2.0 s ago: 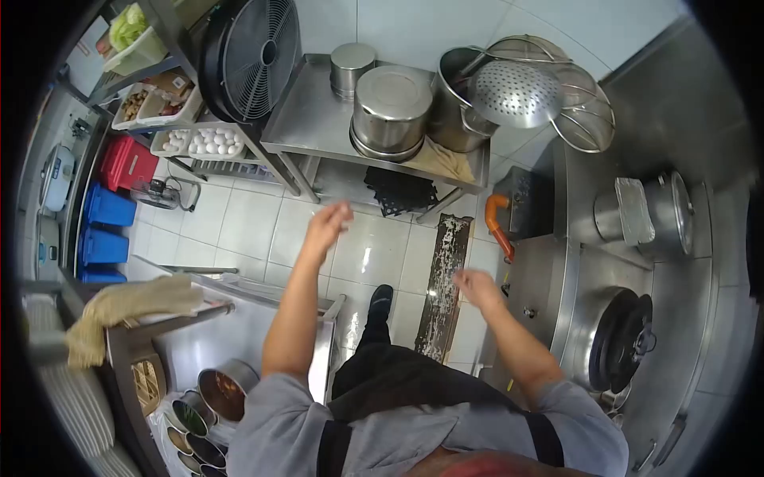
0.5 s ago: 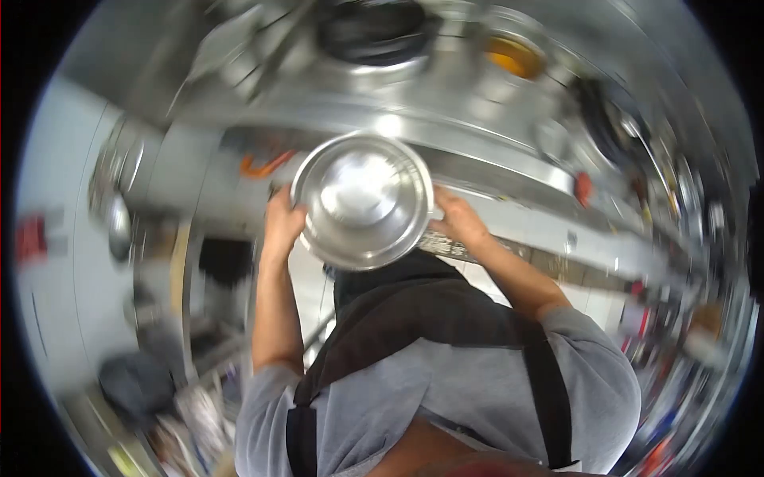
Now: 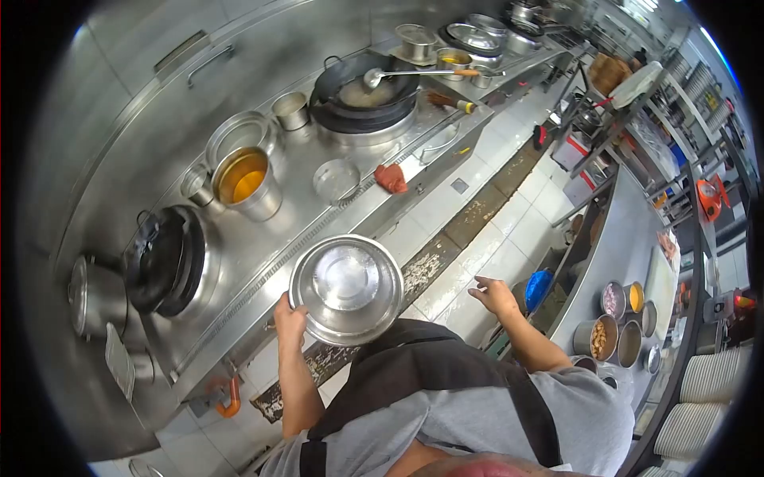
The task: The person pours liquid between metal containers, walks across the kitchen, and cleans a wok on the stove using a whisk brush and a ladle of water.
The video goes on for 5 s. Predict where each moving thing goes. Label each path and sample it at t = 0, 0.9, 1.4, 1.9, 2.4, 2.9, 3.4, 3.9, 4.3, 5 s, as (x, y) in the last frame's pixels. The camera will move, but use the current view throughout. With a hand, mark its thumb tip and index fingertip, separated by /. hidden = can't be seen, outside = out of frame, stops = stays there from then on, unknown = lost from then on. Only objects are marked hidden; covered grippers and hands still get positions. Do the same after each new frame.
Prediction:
deep stainless steel pot: (346, 290) (487, 183) (528, 137) (558, 134) (579, 147) (561, 82) (535, 40) (515, 46) stops
long-handled mesh strainer: (417, 35) (417, 35) (417, 35) (417, 35) (417, 35) (417, 35) (417, 35) (417, 35) (417, 36) (479, 9)
left hand: (303, 308)/(299, 291) (454, 174)/(451, 165) (498, 127)/(492, 125) (509, 71)/(508, 70) (540, 62)/(539, 60) (523, 58)/(521, 55) (497, 41)/(493, 38) (476, 34)/(469, 32) (456, 54)/(450, 56) (488, 34)/(485, 34)
right hand: (470, 291)/(476, 278) (514, 211)/(514, 215) (554, 155)/(553, 155) (578, 150)/(579, 154) (590, 162)/(590, 168) (574, 93)/(574, 97) (546, 48)/(546, 50) (526, 50)/(526, 55) (531, 50)/(530, 55) (496, 27)/(493, 28)

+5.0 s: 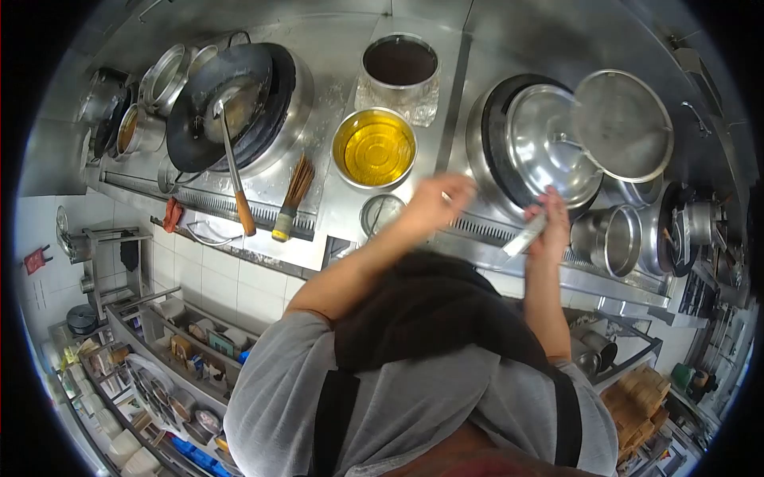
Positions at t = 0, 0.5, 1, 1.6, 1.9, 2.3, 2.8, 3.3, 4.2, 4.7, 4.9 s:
stainless steel oil pot: (374, 149) (375, 149) (387, 145) (515, 152) (589, 166) (633, 186) (640, 191) (642, 190) (644, 214) (654, 215) (654, 213)
long-handled mesh strainer: (621, 126) (672, 256) (655, 305) (633, 326) (629, 331) (627, 342) (624, 337) (626, 333) (617, 342) (611, 346) (611, 347)
left hand: (460, 193)/(462, 184) (344, 165)/(341, 168) (349, 155)/(345, 156) (485, 133)/(486, 130) (580, 149)/(581, 148) (640, 170)/(641, 169) (655, 177)/(655, 176) (661, 175)/(661, 173) (669, 220)/(669, 214) (669, 250)/(670, 243) (671, 245)/(671, 238)
right hand: (553, 198)/(550, 190) (599, 292)/(594, 294) (588, 330)/(582, 333) (572, 346)/(568, 349) (571, 355)/(568, 356) (569, 362)/(565, 364) (568, 360)/(564, 362) (572, 356)/(568, 357) (562, 361)/(558, 362) (557, 364)/(552, 364) (556, 363)/(551, 364)

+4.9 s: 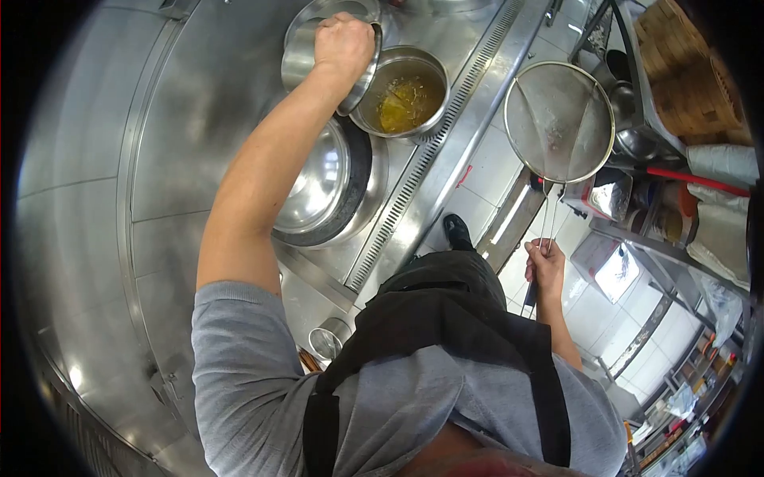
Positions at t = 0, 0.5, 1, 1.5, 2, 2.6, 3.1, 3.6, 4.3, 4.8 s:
stainless steel oil pot: (325, 62) (266, 133) (265, 352) (275, 357) (261, 369) (368, 467) (363, 447) (395, 449) (531, 422) (642, 369)
long-handled mesh strainer: (559, 123) (475, 83) (206, 191) (190, 275) (151, 362) (215, 438) (206, 428) (255, 426) (289, 471) hidden
left hand: (352, 32)/(344, 32) (244, 172)/(245, 168) (281, 375)/(280, 373) (290, 372)/(290, 370) (281, 386)/(280, 385) (389, 476)/(388, 476) (385, 459)/(384, 460) (416, 456)/(417, 453) (551, 404)/(552, 404) (651, 345)/(652, 341)
right hand: (529, 244)/(533, 245) (515, 204)/(520, 208) (356, 205)/(363, 200) (311, 272)/(319, 266) (230, 329)/(229, 317) (255, 384)/(254, 382) (252, 372)/(244, 367) (264, 379)/(255, 376) (420, 411)/(422, 411) (538, 446)/(537, 445)

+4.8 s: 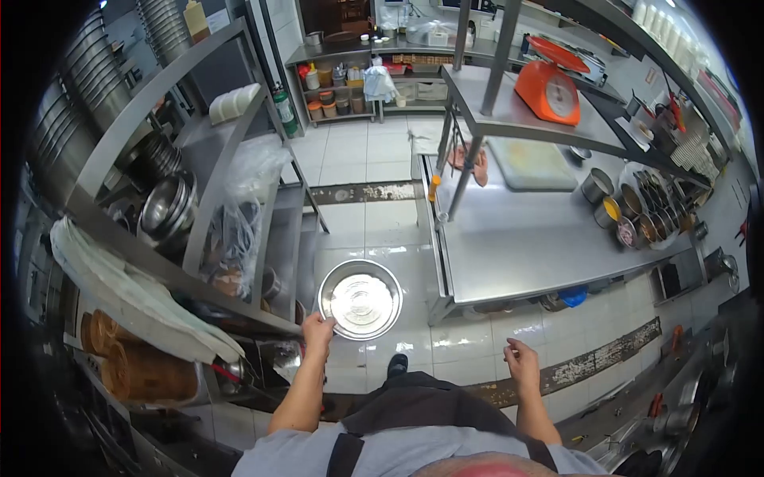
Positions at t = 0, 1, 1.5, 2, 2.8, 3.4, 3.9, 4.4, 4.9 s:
stainless steel oil pot: (359, 299) (352, 185) (363, 117) (330, 79) (246, 95) (225, 124) (195, 136) (170, 139) (160, 161)
left hand: (332, 322)/(328, 327) (330, 197)/(328, 195) (344, 124)/(344, 125) (318, 87)/(315, 87) (247, 103)/(245, 106) (229, 127)/(228, 129) (198, 138)/(197, 141) (171, 141)/(170, 143) (163, 160)/(163, 162)
right hand: (510, 350)/(512, 343) (411, 181)/(426, 188) (393, 134)/(399, 137) (378, 110)/(380, 119) (326, 88)/(329, 90) (294, 90)/(298, 89) (254, 89)/(257, 89) (241, 103)/(243, 102) (182, 112)/(183, 113)

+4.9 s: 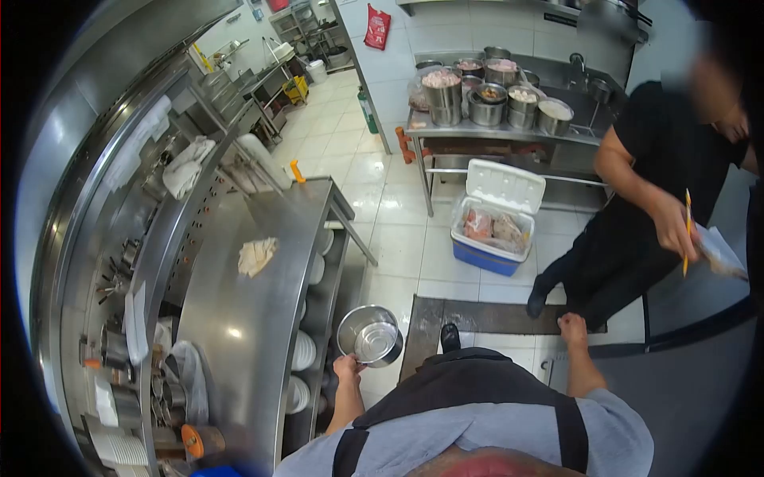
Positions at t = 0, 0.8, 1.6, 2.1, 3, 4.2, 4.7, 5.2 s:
stainless steel oil pot: (370, 336) (502, 161) (602, 128) (583, 119) hidden hidden hidden hidden
left hand: (355, 357)/(354, 355) (477, 163)/(473, 163) (586, 129)/(586, 131) (580, 123)/(581, 125) (380, 155)/(377, 158) (308, 187)/(309, 192) (283, 117)/(283, 120) (295, 127)/(295, 131)
right hand: (560, 323)/(563, 321) (544, 301)/(546, 307) (560, 288)/(558, 293) (566, 299)/(562, 302) (489, 186)/(490, 190) (353, 85)/(355, 86) (352, 101)/(354, 103) (332, 69)/(334, 69)

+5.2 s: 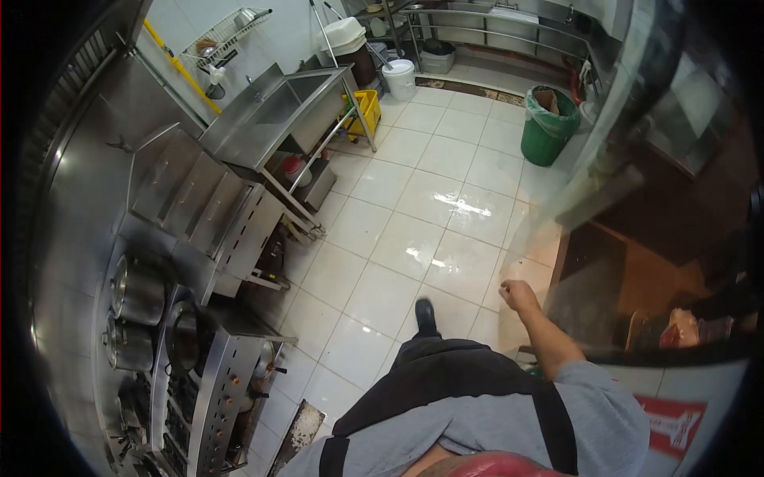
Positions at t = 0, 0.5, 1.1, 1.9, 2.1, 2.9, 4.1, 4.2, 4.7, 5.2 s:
left hand: (367, 409)/(366, 412) (366, 213)/(365, 214) (383, 180)/(382, 184) (429, 47)/(429, 48) (430, 63)/(430, 65) (412, 61)/(411, 64) (454, 69)/(456, 76) (454, 75)/(458, 80) (456, 102)/(458, 106) (468, 103)/(469, 104)
right hand: (502, 294)/(503, 289) (525, 246)/(526, 248) (512, 120)/(513, 123) (522, 114)/(523, 118) (513, 101)/(514, 105) (468, 46)/(469, 49) (407, 53)/(405, 56) (394, 59)/(392, 62) (381, 96)/(380, 97) (336, 138)/(333, 142)

